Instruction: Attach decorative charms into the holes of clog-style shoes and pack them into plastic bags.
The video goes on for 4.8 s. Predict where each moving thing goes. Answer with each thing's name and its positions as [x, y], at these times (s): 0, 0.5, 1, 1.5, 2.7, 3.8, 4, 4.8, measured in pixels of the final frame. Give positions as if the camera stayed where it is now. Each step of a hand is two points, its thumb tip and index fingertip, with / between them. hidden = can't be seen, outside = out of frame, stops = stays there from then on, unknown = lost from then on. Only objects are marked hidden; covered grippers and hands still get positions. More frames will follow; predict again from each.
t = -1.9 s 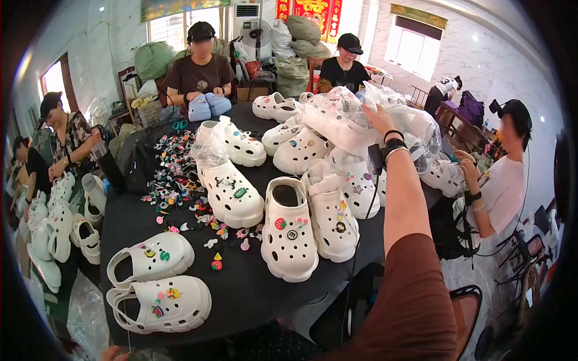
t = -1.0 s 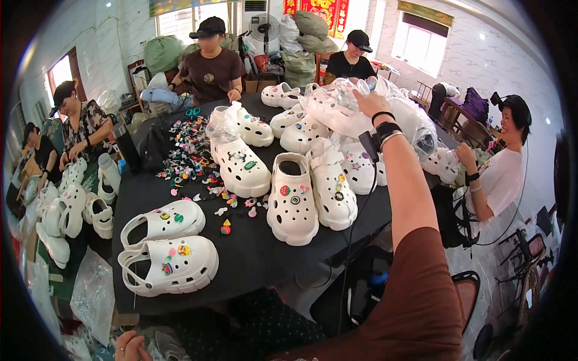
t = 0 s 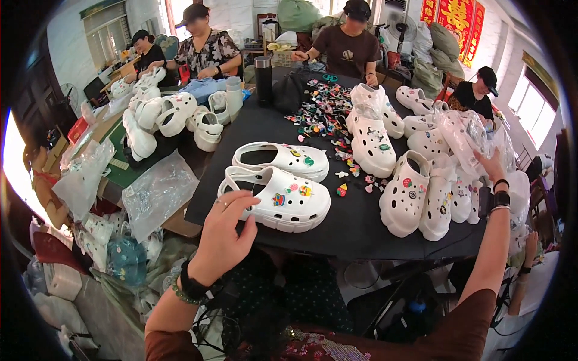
white translucent plastic bag: [506, 167] [494, 223] [501, 222] [495, 222] [496, 228] stops
pair of white clogs with green and cactus charms: [278, 185] [283, 182] [279, 183] [281, 187] [276, 189] [279, 189] [278, 190] [271, 194]
yellow and pink charm: [305, 190] [305, 190] [305, 190] [305, 190] [306, 210] [350, 182] [358, 171] hidden
left hand: [249, 219]/[256, 201] [267, 187]/[260, 164] [281, 172]/[267, 154] [292, 179]/[281, 153] [280, 206]/[273, 167] [282, 195]/[274, 163] [283, 189]/[265, 162] [271, 168]/[273, 165]
right hand: [476, 151]/[496, 145] [487, 205]/[512, 200] [482, 221]/[495, 208] [493, 216]/[505, 207] [297, 225]/[308, 200] [359, 171]/[350, 174] [360, 153]/[352, 164] [293, 170]/[284, 154]

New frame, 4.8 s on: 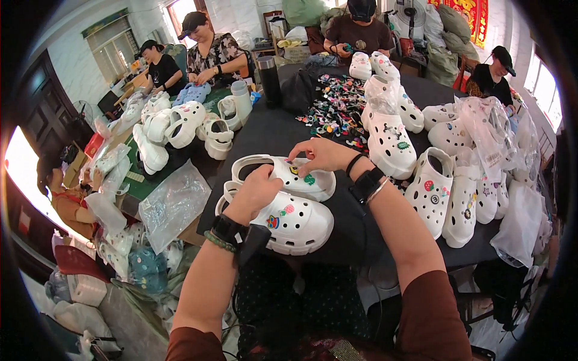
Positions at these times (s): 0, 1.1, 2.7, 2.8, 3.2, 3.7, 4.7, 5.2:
pair of white clogs with green and cactus charms: [282, 203] [285, 201] [291, 198] [286, 199] [286, 197] [286, 199] [277, 213] [278, 218]
left hand: [278, 178]/[280, 173] [287, 176]/[288, 178] [290, 172]/[280, 181] [294, 171]/[283, 180] [283, 176]/[282, 170] [248, 200]/[270, 182] [252, 220]/[242, 206] [254, 231]/[240, 207]
right hand: [301, 178]/[291, 161] [304, 183]/[307, 158] [340, 156]/[348, 151] [344, 158]/[350, 150] [358, 215]/[364, 199] [354, 220]/[357, 208] stops

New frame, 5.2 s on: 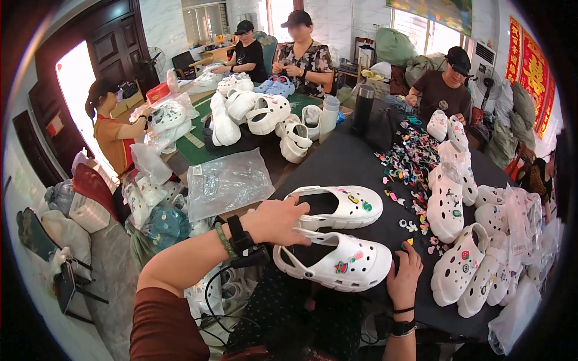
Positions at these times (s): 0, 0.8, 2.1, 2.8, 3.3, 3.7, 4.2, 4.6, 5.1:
pair of white clogs with green and cactus charms: [336, 236] [332, 220] [234, 94] [241, 95] stops
left hand: [309, 240]/[304, 213] [301, 231]/[288, 225] [230, 99]/[220, 81] [243, 198]/[239, 185] [243, 204]/[238, 187] [312, 210]/[316, 191] [322, 217]/[321, 198] [322, 217]/[320, 200] [306, 187]/[315, 185]
right hand: [394, 264]/[399, 254] [394, 264]/[400, 254] [400, 268]/[403, 256] [397, 265]/[401, 255] [388, 262]/[394, 252] [387, 261]/[394, 253] [482, 259]/[493, 252] [473, 258]/[487, 248] [476, 260]/[486, 242]

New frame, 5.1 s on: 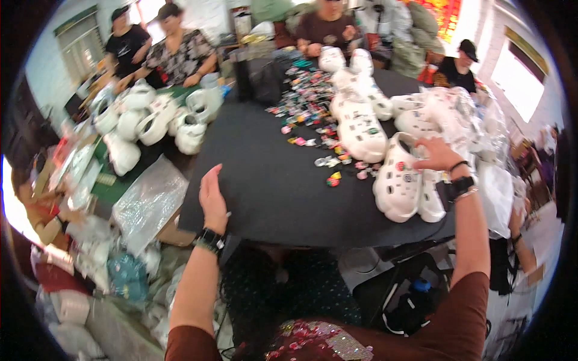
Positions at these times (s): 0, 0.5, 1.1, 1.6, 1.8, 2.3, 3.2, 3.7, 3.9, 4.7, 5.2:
pair of white platform clogs with strawberry charm: [409, 179] [413, 178] [349, 170] [255, 202] [260, 199] [262, 200] [249, 189] [250, 190] [249, 191] [248, 191] [254, 189]
white hexagonal charm: [321, 162] [321, 162] [321, 162] [321, 162] [321, 162] [321, 162] [321, 162] [321, 162] [321, 162] [318, 163] [307, 160]
left hand: [210, 172]/[219, 167] [205, 179]/[213, 177] [215, 192]/[219, 189] [237, 185]/[230, 173] [248, 179]/[238, 162] [260, 172]/[248, 162] [234, 168]/[225, 168] [231, 163]/[226, 163] [231, 164]/[227, 163] [234, 164]/[228, 161] [239, 160]/[237, 159]
right hand: [415, 167]/[418, 147] [425, 178]/[425, 159] [369, 168]/[363, 151] [261, 200]/[233, 178] [293, 184]/[281, 143] [292, 257]/[311, 195] [285, 236]/[287, 181] [351, 184]/[349, 175] [339, 173]/[335, 165] [318, 169]/[318, 159] [312, 161]/[311, 156]

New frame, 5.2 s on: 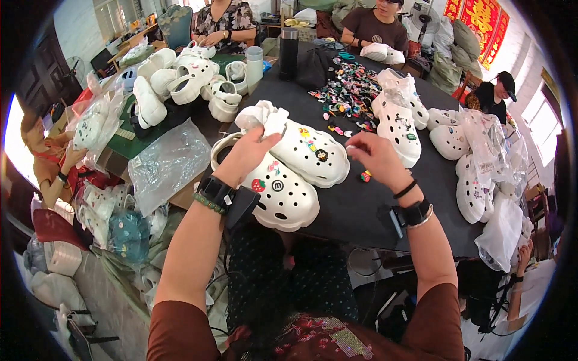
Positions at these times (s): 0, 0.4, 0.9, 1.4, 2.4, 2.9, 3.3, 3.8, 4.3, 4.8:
white hexagonal charm: [350, 150] [293, 187] [294, 179] [294, 182] [297, 185] [296, 187] [294, 187] [295, 188] [289, 193] [292, 195]
left hand: [279, 136]/[274, 135] [279, 135]/[276, 136] [280, 136]/[276, 139] [277, 138]/[276, 136] [279, 137]/[276, 136] [283, 165]/[277, 139] [282, 165]/[277, 138] [283, 167]/[279, 142] [279, 173]/[274, 147] [277, 168]/[272, 145]
right hand: [352, 152]/[352, 147] [298, 191]/[297, 185] [300, 183]/[297, 177] [299, 187]/[299, 176] [301, 186]/[302, 180] [304, 184]/[303, 184] [301, 188]/[305, 190] [304, 191]/[313, 189] [297, 196]/[305, 197] [299, 197]/[318, 195]

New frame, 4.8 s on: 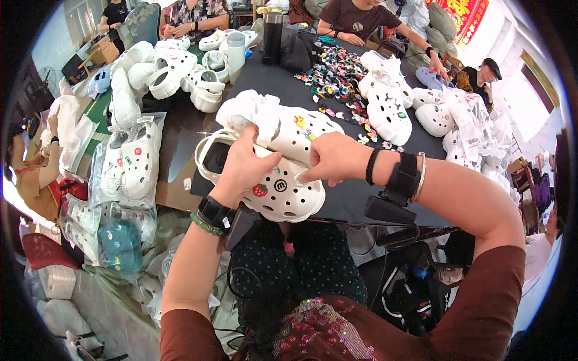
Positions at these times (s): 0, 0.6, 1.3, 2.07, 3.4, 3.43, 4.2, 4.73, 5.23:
small purple and white charm: hidden hidden hidden [402, 153] [394, 153] [394, 153] [372, 136] [303, 133] [303, 135]
left hand: [278, 154]/[269, 130] [279, 159]/[267, 135] [278, 166]/[270, 151] [267, 142]/[258, 133] [257, 133]/[252, 125] [257, 133]/[253, 125] [269, 131]/[263, 126] [269, 134]/[263, 129] [272, 136]/[265, 131]
right hand: [304, 181]/[322, 178] [300, 187]/[309, 178] [296, 190]/[308, 170] [334, 192]/[333, 181] [389, 154]/[396, 152] [389, 154]/[396, 152] [368, 137]/[362, 135] [302, 139]/[306, 135] [301, 137]/[305, 133]

